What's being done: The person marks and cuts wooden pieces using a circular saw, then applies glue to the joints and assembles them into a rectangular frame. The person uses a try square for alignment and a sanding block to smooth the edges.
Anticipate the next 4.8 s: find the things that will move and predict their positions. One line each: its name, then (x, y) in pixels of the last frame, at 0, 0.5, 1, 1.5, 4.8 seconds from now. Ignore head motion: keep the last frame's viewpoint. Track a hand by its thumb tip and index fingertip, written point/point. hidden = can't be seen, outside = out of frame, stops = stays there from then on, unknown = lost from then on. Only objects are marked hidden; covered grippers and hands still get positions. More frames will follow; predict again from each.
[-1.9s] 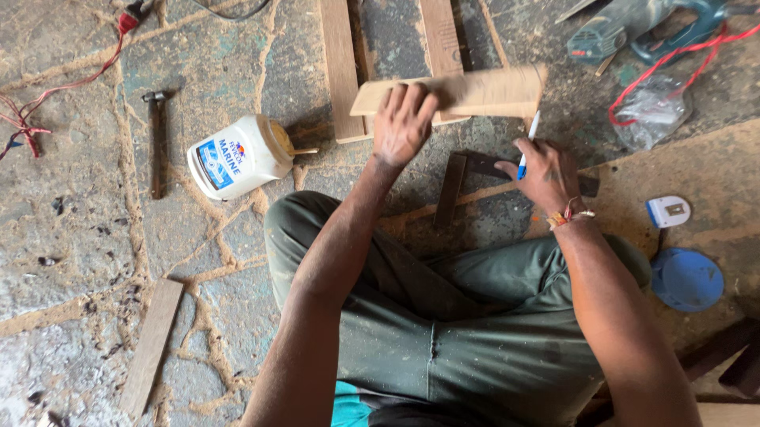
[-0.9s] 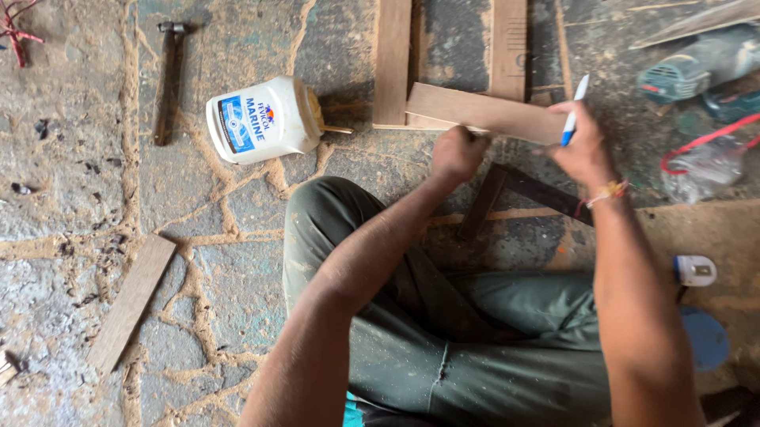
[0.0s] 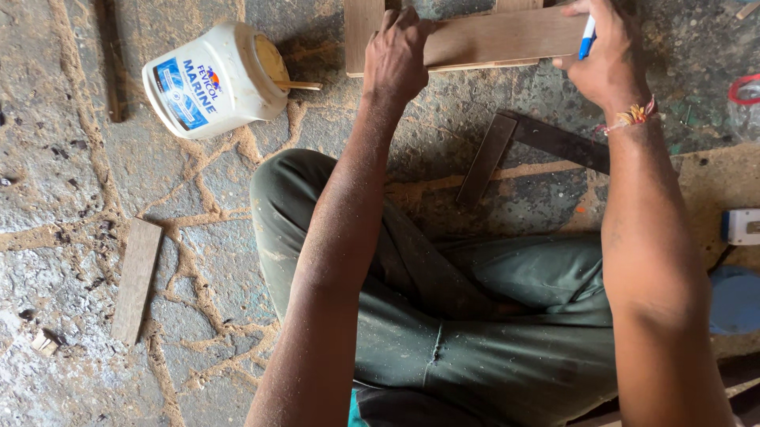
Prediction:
short light-brown plywood strip: (505, 37) (483, 41) (479, 45) (478, 49) hidden
white pen with blue cap: (589, 30) (584, 30) (583, 34) (575, 44) hidden
left hand: (405, 50)/(427, 29) (365, 29)/(340, 15) (383, 48)/(334, 29) (388, 48)/(349, 45) unknown
right hand: (558, 62)/(576, 22) (557, 61)/(580, 23) (554, 69)/(578, 32) (539, 75)/(565, 36) unknown

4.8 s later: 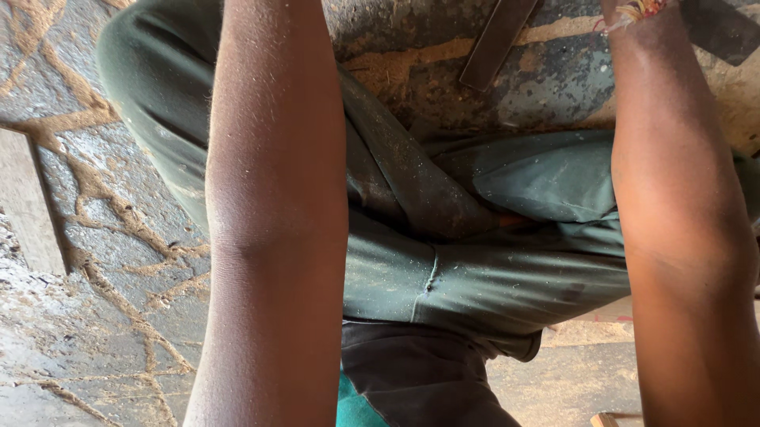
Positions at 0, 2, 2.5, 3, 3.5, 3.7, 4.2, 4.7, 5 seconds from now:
short light-brown plywood strip: hidden hidden hidden outside (656, 383) (632, 420) outside (628, 392) (635, 400)
dark metal try square: (701, 18) outside hidden hidden outside outside outside outside outside

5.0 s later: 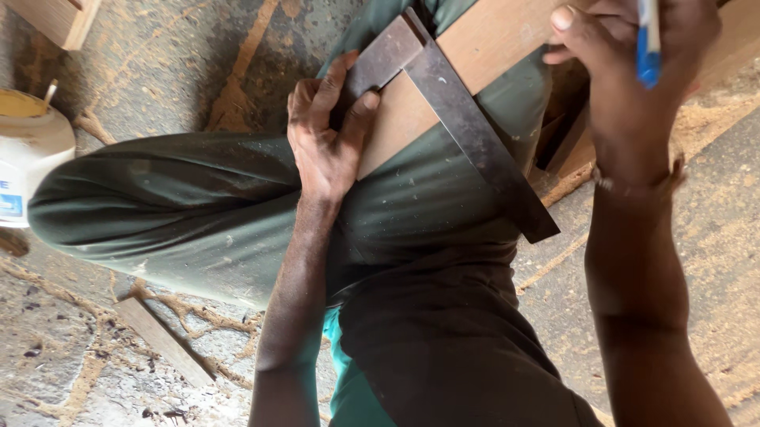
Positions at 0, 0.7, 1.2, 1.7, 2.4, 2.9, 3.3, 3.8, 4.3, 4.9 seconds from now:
short light-brown plywood strip: (469, 53) outside outside outside outside outside outside outside outside outside
white pen with blue cap: (648, 24) hidden hidden (611, 23) (632, 31) (648, 36) outside outside outside outside
dark metal try square: (451, 101) (510, 16) (513, 20) (501, 27) (502, 26) (494, 30) (460, 24) outside outside outside
left hand: (381, 97)/(348, 53) (434, 52)/outside (405, 17)/outside (395, 16)/outside (409, 35)/outside (398, 40)/outside outside outside (30, 11)/outside (111, 8)/(90, 3)

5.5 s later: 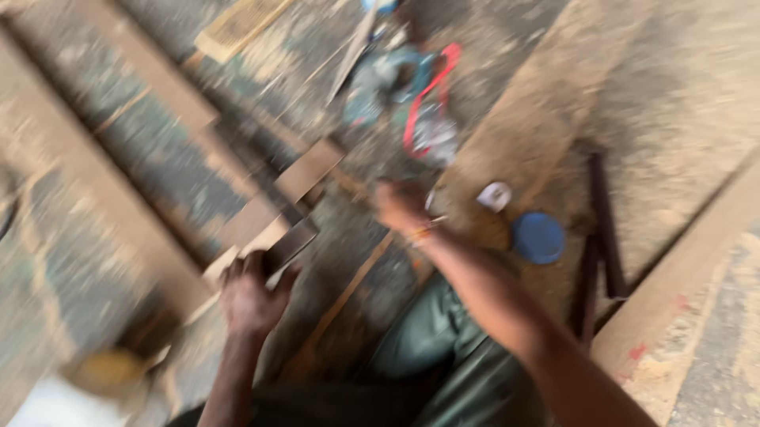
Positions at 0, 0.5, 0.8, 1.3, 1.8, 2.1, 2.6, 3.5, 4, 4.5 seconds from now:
short light-brown plywood strip: (283, 193) (294, 197) (298, 200) (305, 205) (307, 206) (307, 202) (308, 200) (307, 199) (311, 198) (316, 199)
dark metal try square: (271, 193) (288, 178) (288, 181) (291, 182) (297, 185) (299, 189) (297, 188) (296, 193) stops
left hand: (297, 267)/(268, 263) (307, 250)/(285, 234) (303, 254)/(282, 237) (302, 252)/(285, 233) (301, 254)/(289, 227) (298, 256)/(301, 209) (305, 254)/(307, 207) (304, 256)/(306, 213) (296, 256)/(305, 211) (294, 256)/(304, 211)
right hand: (372, 206)/(379, 184) (341, 162)/(355, 145) (353, 170)/(361, 162) (363, 176)/(375, 166) (364, 174)/(373, 167) (364, 175)/(372, 168) (348, 190)/(364, 187) (318, 227)/(324, 220) stops

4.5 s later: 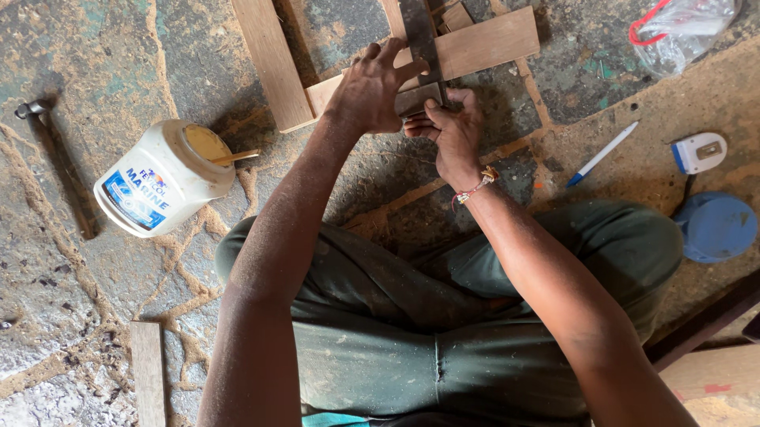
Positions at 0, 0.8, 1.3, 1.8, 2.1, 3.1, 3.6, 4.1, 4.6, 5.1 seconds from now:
short light-brown plywood strip: (455, 53) (465, 45) (461, 49) (461, 48) (457, 49) (453, 49) (410, 67) (415, 61) (415, 61) (457, 57)
dark metal try square: (423, 44) (433, 41) (428, 42) (426, 41) (420, 36) (417, 23) (425, 50) (428, 52) stops
teal circular saw: hidden hidden hidden hidden hidden outside (514, 96) (508, 92) (508, 85) (549, 89)
left hand: (391, 119)/(421, 66) (393, 114)/(424, 57) (397, 117)/(427, 65) (393, 113)/(428, 68) (391, 110)/(425, 68) (397, 107)/(425, 75) (427, 111)/(431, 73) (422, 110)/(430, 75) (411, 113)/(430, 77) (412, 109)/(430, 75)
right hand: (432, 99)/(442, 94) (444, 92)/(453, 84) (439, 94)/(447, 87) (440, 98)/(450, 87) outside outside (564, 28)/(538, 70) (560, 22)/(537, 68) (567, 15)/(539, 59) (621, 19)/(588, 66)

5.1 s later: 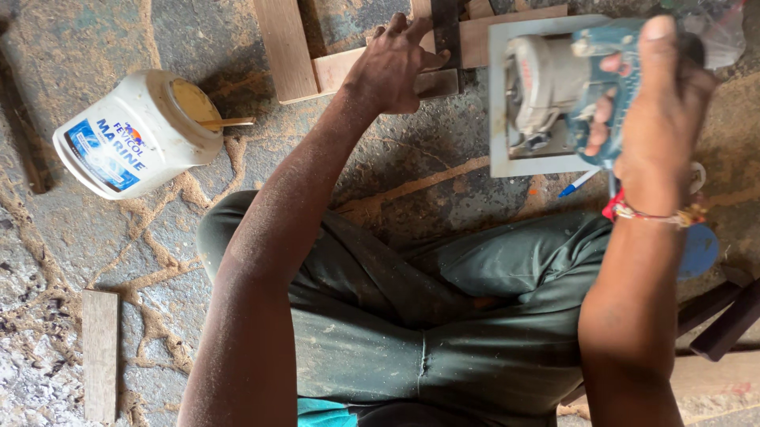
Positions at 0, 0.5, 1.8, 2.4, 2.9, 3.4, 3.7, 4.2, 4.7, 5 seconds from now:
short light-brown plywood strip: (473, 42) (480, 40) (479, 40) (478, 40) (464, 45) (430, 49) (431, 49) (433, 49) (473, 53) (474, 53)
dark metal try square: (446, 31) (449, 33) (449, 35) (449, 36) (444, 39) (449, 51) stops
teal circular saw: (576, 89) (636, 88) (640, 88) (626, 86) (560, 81) (538, 82) (536, 81) (540, 80) (574, 86) (577, 87)
left hand: (418, 90)/(442, 56) (401, 95)/(445, 55) (402, 98)/(446, 54) (403, 101)/(448, 50) (404, 94)/(447, 52) (413, 93)/(448, 54) (412, 89)/(450, 55) (408, 94)/(447, 59) stops
right hand: (666, 26)/(616, 71) (748, 52)/(685, 84) (749, 64)/(690, 86) (738, 55)/(675, 84) (638, 29)/(595, 74) (609, 31)/(577, 68) (608, 34)/(586, 71) (613, 31)/(586, 68) (658, 47)/(634, 72) (658, 45)/(632, 81)

